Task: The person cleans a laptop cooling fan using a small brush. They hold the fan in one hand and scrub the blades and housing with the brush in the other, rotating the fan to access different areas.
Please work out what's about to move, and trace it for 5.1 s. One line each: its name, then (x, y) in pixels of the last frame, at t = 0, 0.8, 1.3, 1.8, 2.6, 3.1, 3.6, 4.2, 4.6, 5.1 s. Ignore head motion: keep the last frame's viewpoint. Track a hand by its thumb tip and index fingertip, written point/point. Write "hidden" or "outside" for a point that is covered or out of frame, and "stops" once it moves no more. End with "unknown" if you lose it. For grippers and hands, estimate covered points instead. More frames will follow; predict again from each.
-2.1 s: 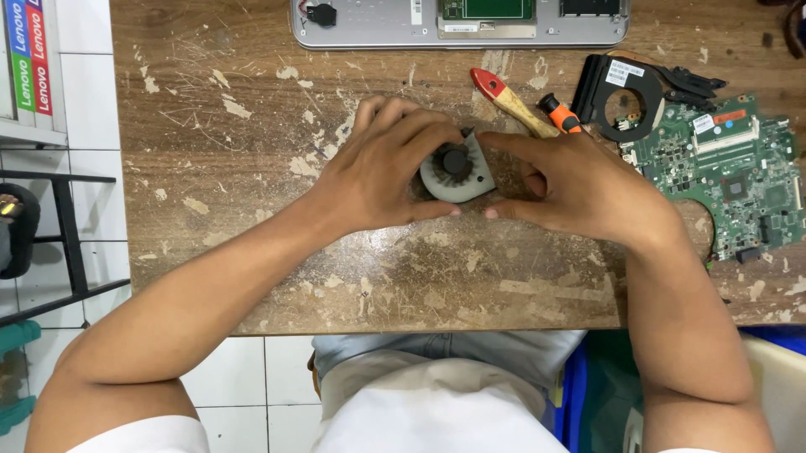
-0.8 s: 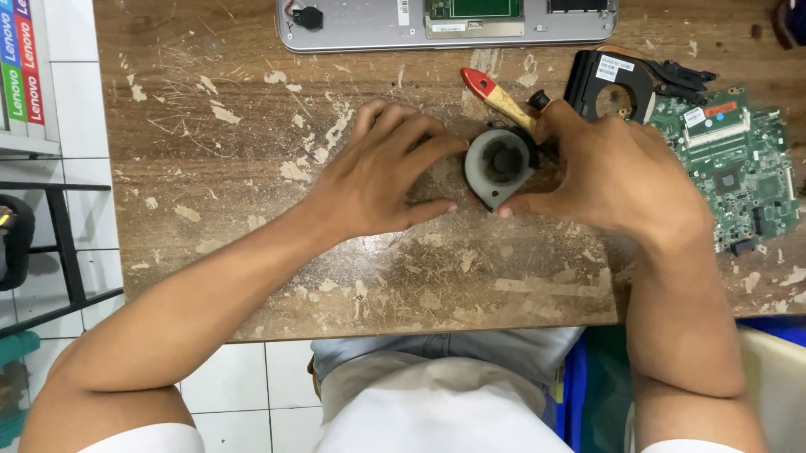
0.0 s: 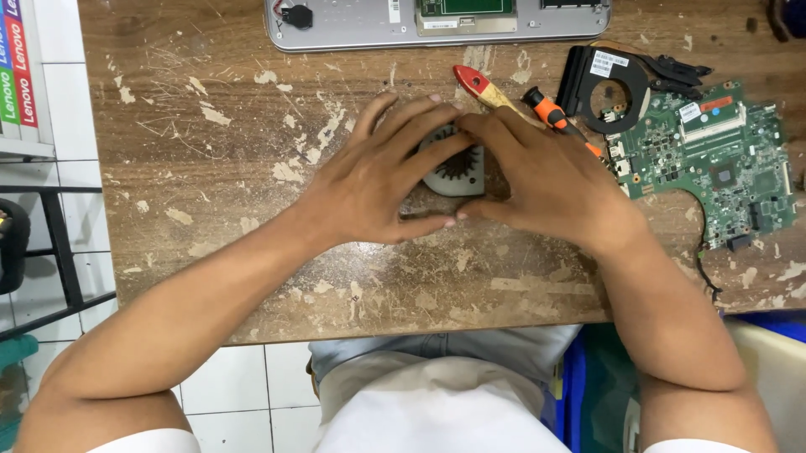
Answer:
left hand: (456, 225)/(466, 143) (447, 217)/(439, 135) (449, 216)/(438, 140) (452, 215)/(439, 151) (452, 216)/(439, 151) (454, 215)/(439, 152) (454, 216)/(438, 149) (452, 216)/(437, 146) stops
right hand: (465, 215)/(465, 122) (469, 226)/(453, 132) (478, 218)/(480, 157) (471, 224)/(454, 138) (470, 225)/(450, 138) (472, 226)/(450, 138) (471, 227)/(452, 130) (468, 228)/(448, 134) (491, 208)/(526, 168) (478, 219)/(462, 150)

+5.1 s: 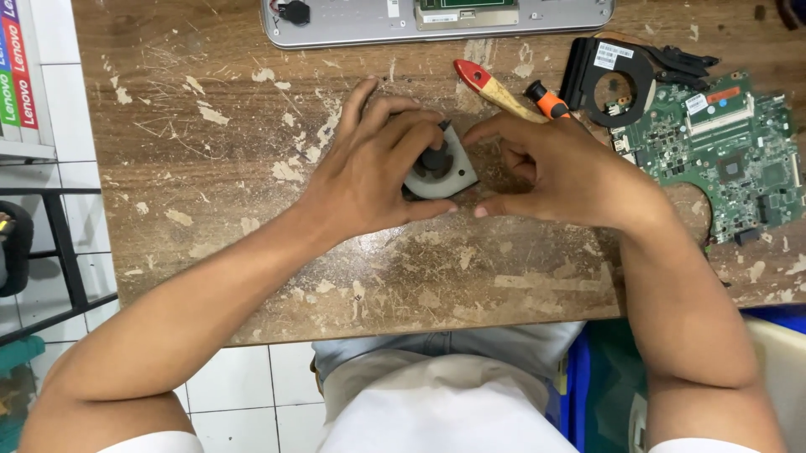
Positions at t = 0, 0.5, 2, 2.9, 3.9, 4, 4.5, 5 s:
right hand: (480, 216)/(464, 147) (477, 218)/(462, 148) (458, 223)/(454, 139) (466, 229)/(473, 167) (464, 218)/(529, 201) (468, 196)/(533, 189) (511, 138)/(537, 107) (499, 154)/(514, 110)

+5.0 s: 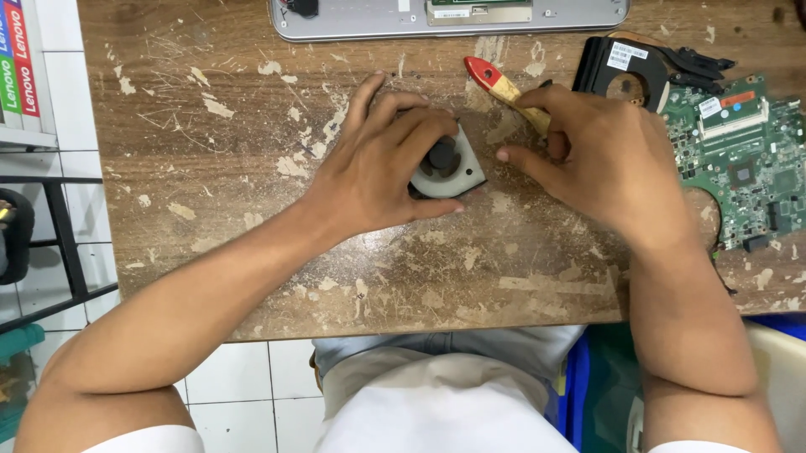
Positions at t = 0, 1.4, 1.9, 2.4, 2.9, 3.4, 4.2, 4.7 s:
small brush with red-tipped wooden handle: (514, 97) (520, 102) (543, 91) (534, 157) (535, 155) (501, 157) (502, 149) (506, 134)
left hand: (460, 214)/(450, 134) (460, 214)/(456, 129) (457, 216)/(455, 141) (455, 226)/(449, 159) (457, 226)/(454, 153) (459, 223)/(455, 148) (457, 219)/(460, 138) (458, 222)/(453, 148)
right hand: (507, 154)/(525, 109) (527, 136)/(545, 101) (531, 128)/(538, 120) (493, 166)/(491, 161) (495, 161)/(497, 163) (478, 168)/(487, 170) (478, 162)/(499, 172) (478, 156)/(489, 156)

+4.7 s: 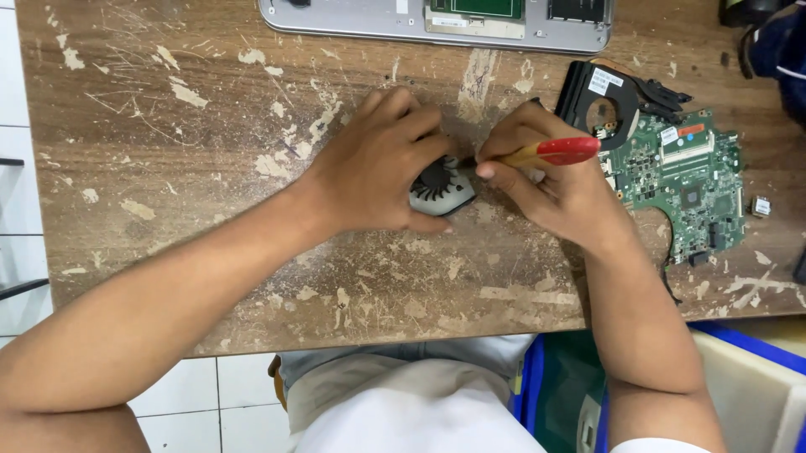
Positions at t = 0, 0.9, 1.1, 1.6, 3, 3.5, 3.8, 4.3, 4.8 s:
small brush with red-tipped wooden handle: (526, 156) (524, 172) (540, 165) (522, 194) (536, 156) (558, 130) (549, 133) (549, 123) (533, 118)
left hand: (447, 233)/(445, 158) (448, 236)/(465, 138) (449, 236)/(467, 137) (449, 235)/(467, 131) (445, 237)/(465, 130) (445, 235)/(466, 137) (446, 233)/(468, 133) (449, 227)/(477, 125) (442, 223)/(474, 112)
right hand: (477, 171)/(487, 171) (477, 191)/(488, 186) (486, 188)/(494, 171) (483, 212)/(485, 197) (492, 163)/(509, 162) (497, 141)/(512, 145) (491, 139)/(505, 143) (495, 142)/(503, 131) (483, 144)/(488, 125)

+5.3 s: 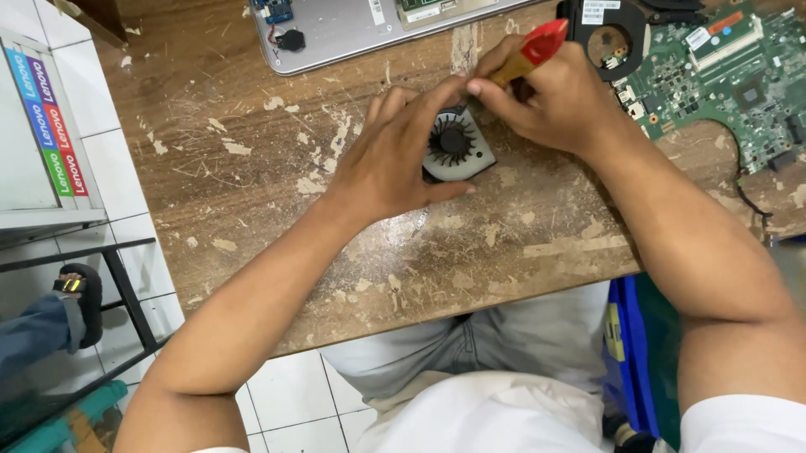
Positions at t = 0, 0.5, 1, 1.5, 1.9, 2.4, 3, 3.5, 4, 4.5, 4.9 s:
small brush with red-tipped wooden handle: (514, 68) (519, 60) (518, 58) (517, 59) (524, 62) (530, 68) (540, 75) (520, 102) (524, 103) (523, 99) (554, 77)
left hand: (468, 202)/(458, 82) (468, 200)/(457, 79) (465, 203)/(455, 85) (462, 202)/(454, 92) (462, 201)/(453, 93) (464, 198)/(450, 96) (468, 198)/(450, 92) stops
right hand: (471, 91)/(475, 83) (470, 95)/(472, 87) (467, 97)/(469, 89) (466, 98)/(470, 90) (468, 101)/(471, 94) (476, 107)/(478, 97) (481, 109)/(482, 98) (470, 118)/(473, 109) (473, 121)/(476, 108) (473, 116)/(476, 101) (487, 101)/(489, 83)

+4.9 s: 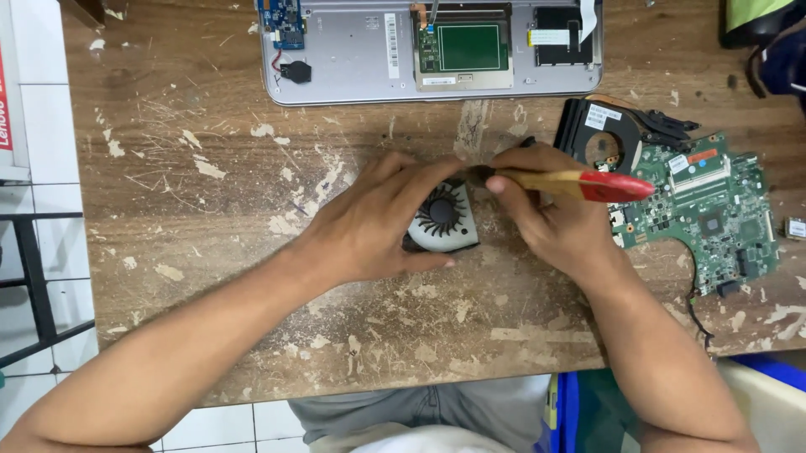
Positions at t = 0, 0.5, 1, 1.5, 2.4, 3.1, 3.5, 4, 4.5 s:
small brush with red-tipped wooden handle: (557, 182) (486, 237) (503, 201) (495, 207) (459, 219) (462, 202) (466, 217) (505, 197) (526, 206)
left hand: (441, 267)/(457, 167) (451, 270)/(451, 167) (445, 267)/(452, 163) (447, 266)/(452, 160) (450, 270)/(455, 156) (448, 269)/(452, 158) (451, 269)/(456, 156) (451, 256)/(451, 163) (454, 255)/(449, 162)
right hand: (488, 187)/(493, 169) (447, 219)/(453, 200) (469, 206)/(481, 207) (456, 210)/(462, 196) (442, 211)/(456, 201) (445, 203)/(464, 201) (440, 209)/(450, 197) (473, 207)/(471, 192) (482, 208)/(477, 190)

